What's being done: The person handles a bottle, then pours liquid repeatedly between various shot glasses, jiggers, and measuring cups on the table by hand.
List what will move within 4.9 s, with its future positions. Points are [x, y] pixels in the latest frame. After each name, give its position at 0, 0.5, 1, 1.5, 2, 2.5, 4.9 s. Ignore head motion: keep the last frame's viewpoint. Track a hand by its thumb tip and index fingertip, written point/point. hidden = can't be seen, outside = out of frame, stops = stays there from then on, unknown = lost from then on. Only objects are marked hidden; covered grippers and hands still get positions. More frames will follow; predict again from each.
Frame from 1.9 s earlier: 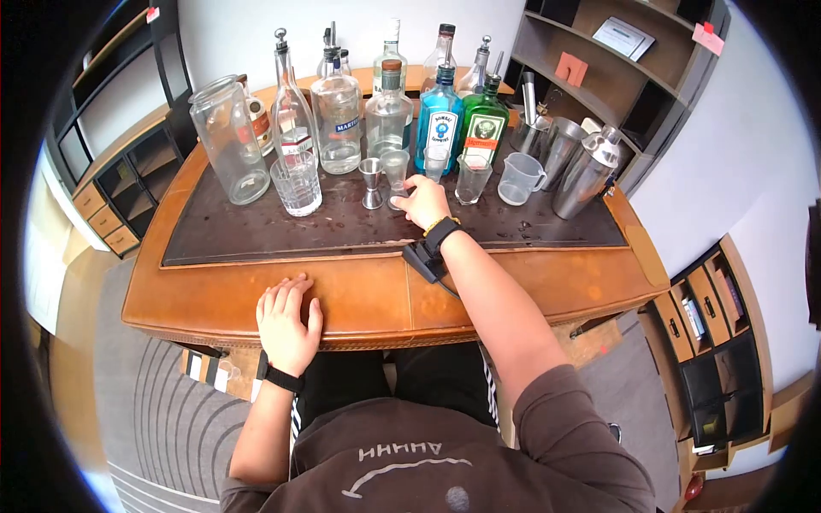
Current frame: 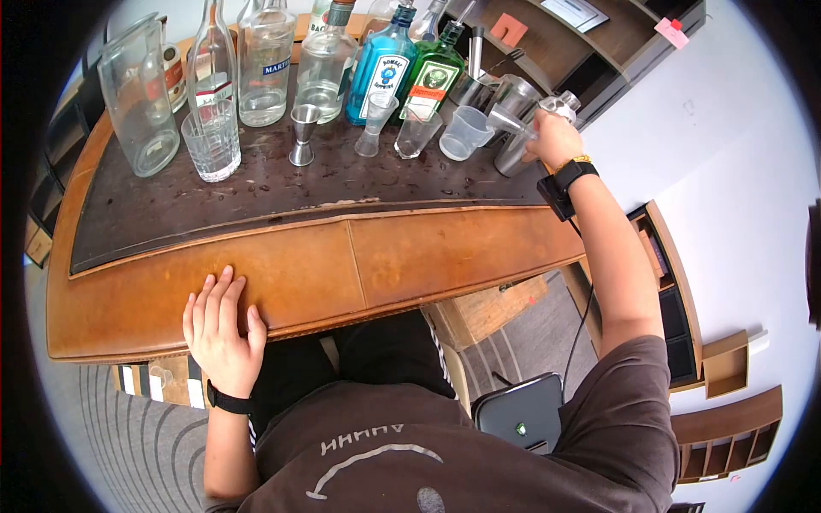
clear plastic jigger: [513, 124] [508, 120] [509, 120] [358, 136] [343, 124] stops
steel jigger: [303, 135] [303, 135] [303, 135] [303, 135] [303, 135] [304, 137] [502, 112]
right hand: [531, 147]/[537, 129] [534, 124]/[529, 118] [510, 141]/[522, 141] [344, 162]/[359, 149] [334, 154]/[356, 149] [295, 146]/[301, 145] [512, 116]/[511, 115]

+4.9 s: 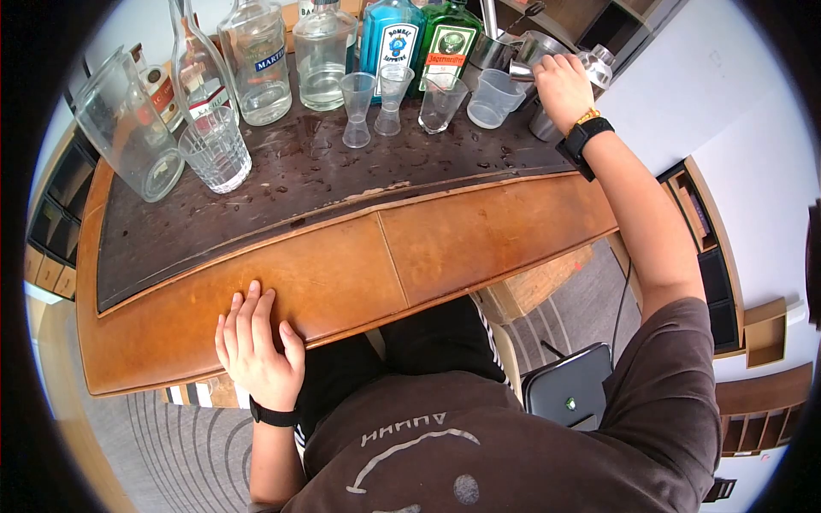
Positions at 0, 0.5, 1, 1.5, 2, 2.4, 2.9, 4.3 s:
steel jigger: [531, 72] [523, 70] [519, 71] [460, 58] [303, 129] stops
cut-glass tumbler: [217, 154] [217, 154] [217, 154] [217, 154] [217, 154] [217, 154] [216, 155] [446, 116]
right hand: [543, 76]/[542, 74] [537, 75]/[536, 71] [530, 72]/[528, 65] [453, 66]/[454, 62] [297, 144]/[306, 138] [306, 162]/[314, 148] [325, 174]/[322, 171] [416, 152]/[473, 61]

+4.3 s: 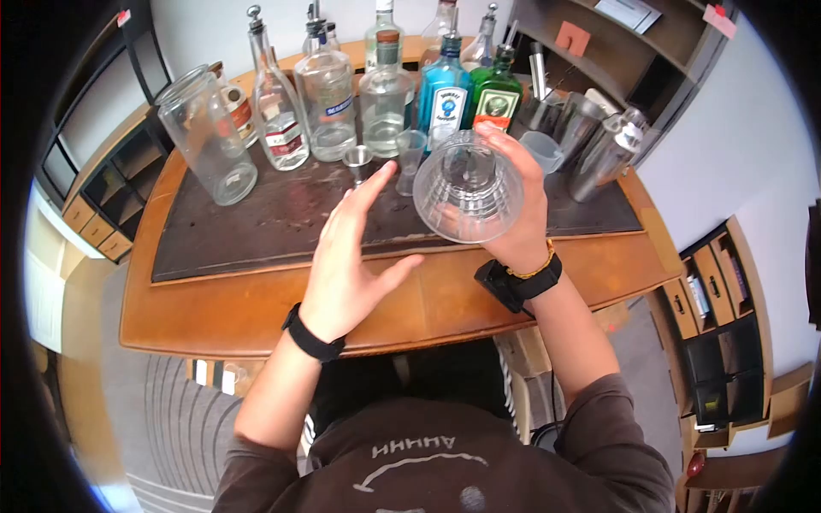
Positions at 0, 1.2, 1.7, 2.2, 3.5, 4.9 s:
cut-glass tumbler: [470, 183] [567, 126] [561, 126] [559, 127] [561, 119] [296, 181]
left hand: [410, 257]/[387, 169] [362, 193]/[354, 130] [363, 195]/[352, 134] [362, 195]/[351, 137] [366, 195]/[358, 140] [313, 169]/[261, 138]
right hand: [443, 211]/[488, 141] [573, 153]/[574, 103] [573, 148]/[562, 101] [575, 146]/[555, 101] [580, 134]/[556, 91] [492, 161]/[507, 151]

